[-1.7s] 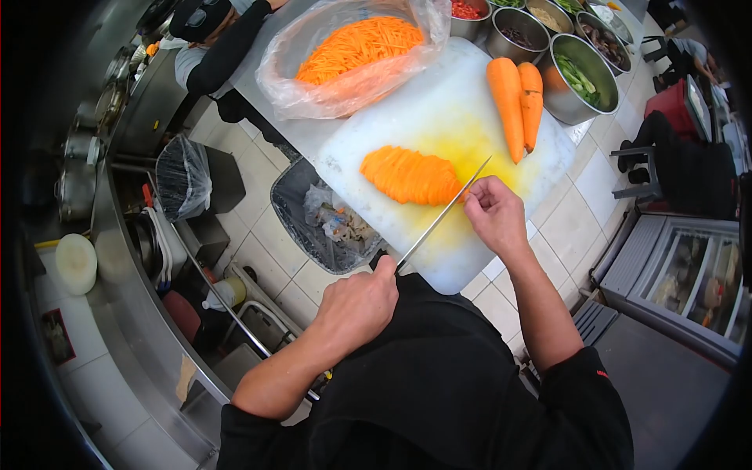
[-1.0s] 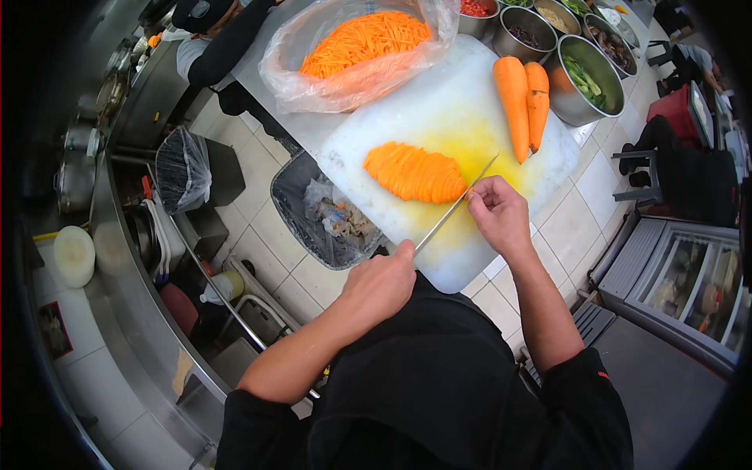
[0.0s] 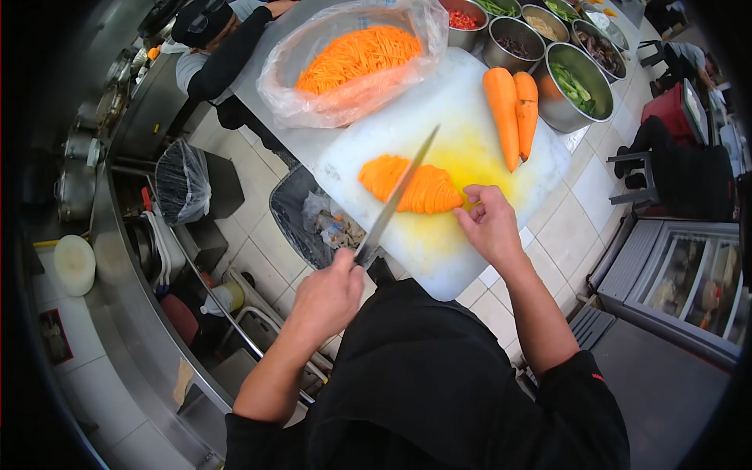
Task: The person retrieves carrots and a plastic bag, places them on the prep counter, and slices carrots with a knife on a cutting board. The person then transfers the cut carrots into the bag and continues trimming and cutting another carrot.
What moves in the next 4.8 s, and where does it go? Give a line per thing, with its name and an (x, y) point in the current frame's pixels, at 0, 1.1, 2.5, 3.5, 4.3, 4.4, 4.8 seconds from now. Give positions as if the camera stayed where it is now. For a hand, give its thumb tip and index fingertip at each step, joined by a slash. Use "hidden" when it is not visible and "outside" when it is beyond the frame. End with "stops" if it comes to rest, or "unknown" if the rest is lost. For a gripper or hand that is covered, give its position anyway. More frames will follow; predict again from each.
kitchen knife with yellow handle: (389, 209) (334, 202) (342, 194) (355, 183) (364, 180) (363, 181) (371, 177)
left hand: (359, 271)/(346, 266) (313, 258)/(303, 251) (305, 249)/(300, 238) (317, 238)/(313, 228) (329, 232)/(321, 224) (326, 232)/(320, 224) (336, 229)/(329, 220)
right hand: (461, 213)/(468, 194) (402, 219)/(434, 158) (377, 183)/(376, 172) (378, 182)/(380, 172) (387, 183)/(386, 173) stops

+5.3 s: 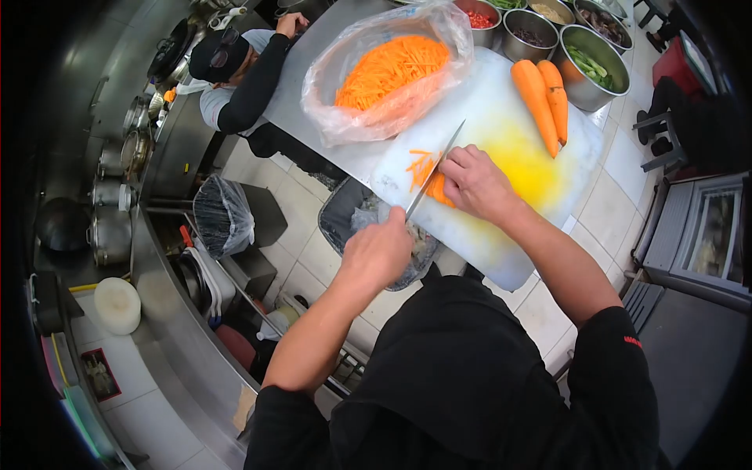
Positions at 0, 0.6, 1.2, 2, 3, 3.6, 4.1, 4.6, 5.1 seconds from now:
kitchen knife with yellow handle: (428, 182) (435, 176) (435, 177) (438, 178) (445, 176) (451, 176) (456, 172) (457, 176) (457, 183)
left hand: (400, 236)/(391, 228) (407, 229)/(399, 221) (414, 226)/(404, 222) (412, 232)/(403, 221) (420, 224)/(413, 217) (426, 227)/(415, 218) (429, 228)/(419, 217) (435, 226)/(424, 215) (436, 237)/(430, 224)
right hand: (451, 181)/(449, 173) (451, 180)/(452, 175) (451, 180)/(451, 174) (456, 182)/(452, 174) (459, 182)/(458, 176) (464, 183)/(463, 179) (466, 181)/(466, 176) (466, 179)/(468, 174) (473, 188)/(471, 180)

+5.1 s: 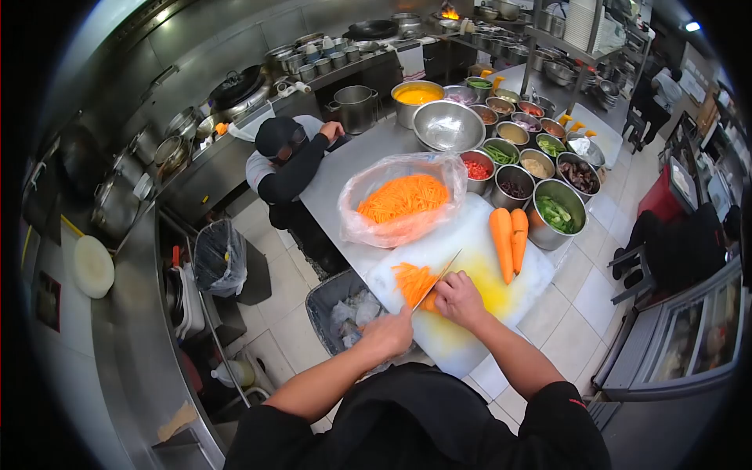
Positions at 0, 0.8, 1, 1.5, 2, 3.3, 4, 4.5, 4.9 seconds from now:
right hand: (440, 296)/(440, 290) (441, 294)/(443, 291) (441, 293)/(444, 291) (444, 292)/(443, 288) (446, 295)/(446, 291) (448, 293)/(449, 291) (453, 305)/(449, 291) stops

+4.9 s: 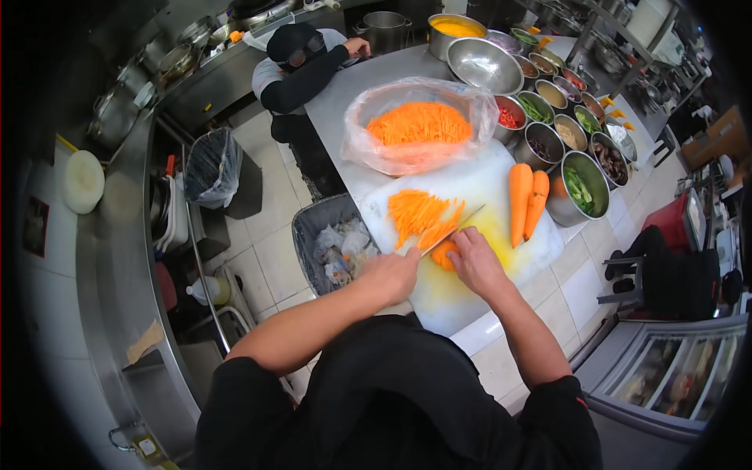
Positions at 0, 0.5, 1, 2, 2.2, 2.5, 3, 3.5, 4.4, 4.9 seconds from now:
kitchen knife with yellow handle: (442, 239) (443, 238) (445, 244) (441, 255) (444, 251) (445, 256) (443, 259) (437, 256) (420, 226) (427, 261)
left hand: (406, 271)/(404, 265) (404, 273)/(402, 267) (405, 278)/(403, 271) (402, 289)/(401, 281) (405, 286)/(404, 278) (405, 291)/(404, 282) (406, 290)/(405, 281) (402, 285)/(398, 276) (385, 257)/(384, 254) (386, 291)/(380, 282)
right hand: (452, 256)/(453, 240) (452, 256)/(455, 241) (452, 257)/(458, 243) (462, 267)/(458, 249) (464, 265)/(457, 248) (463, 266)/(459, 250) (463, 265)/(461, 252) (461, 266)/(461, 252) (455, 246)/(452, 241) (522, 267)/(527, 257)

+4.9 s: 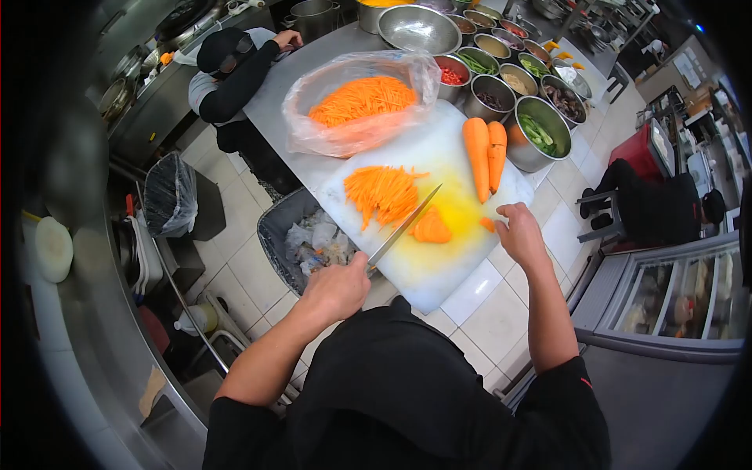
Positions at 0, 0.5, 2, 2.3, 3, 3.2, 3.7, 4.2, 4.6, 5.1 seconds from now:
kitchen knife with yellow handle: (396, 235) (396, 234) (410, 230) (410, 233) (406, 237) (411, 231) (414, 229) (415, 231) (408, 241) (409, 255)
stack of carrot slices: (430, 227) (430, 227) (430, 227) (430, 227) (430, 227) (430, 227) (430, 227) (430, 227) (430, 227) (439, 239)
left hand: (362, 275)/(354, 268) (362, 270)/(357, 262) (377, 280)/(371, 270) (376, 280)/(371, 269) (370, 280)/(366, 272) (374, 279)/(369, 269) (375, 276)/(372, 268) (379, 280)/(374, 270) (373, 283)/(370, 275) (368, 297)/(364, 290)
right hand: (496, 221)/(498, 210) (485, 231)/(489, 223) (444, 232)/(434, 222) (444, 232)/(435, 223) (440, 234)/(435, 223) (442, 233)/(434, 222) (441, 234)/(435, 224) (443, 235)/(436, 226) (442, 235)/(435, 227) (446, 247)/(442, 234)

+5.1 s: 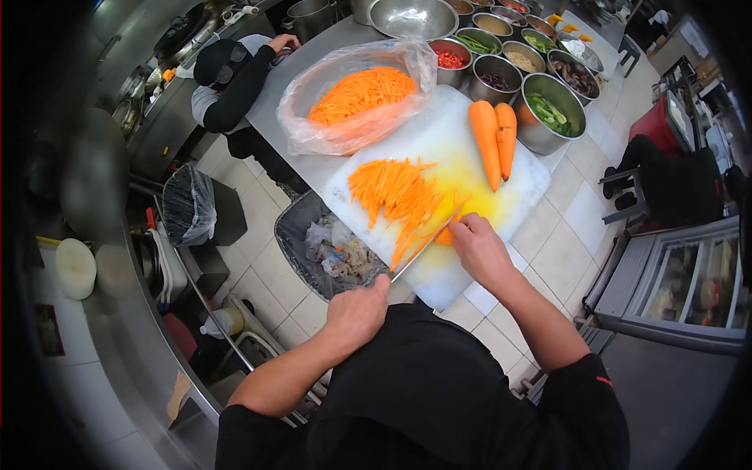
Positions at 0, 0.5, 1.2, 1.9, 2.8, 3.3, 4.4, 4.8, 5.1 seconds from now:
kitchen knife with yellow handle: (418, 251) (404, 199) (417, 230) (418, 233) (423, 231) (423, 234) (424, 238) stops
small pile of carrot strips: (394, 194) (385, 181) (394, 187) stops
left hand: (377, 297)/(374, 290) (373, 235)/(365, 228) (380, 275)/(378, 267) (382, 276)/(378, 267) (385, 278)/(380, 269) (388, 281)/(381, 271) stops
right hand: (457, 240)/(452, 227) (458, 243)/(451, 227) (448, 229)/(438, 212) (448, 230)/(443, 216) (448, 230)/(444, 218) (447, 230)/(445, 221) (452, 230)/(450, 226) stops

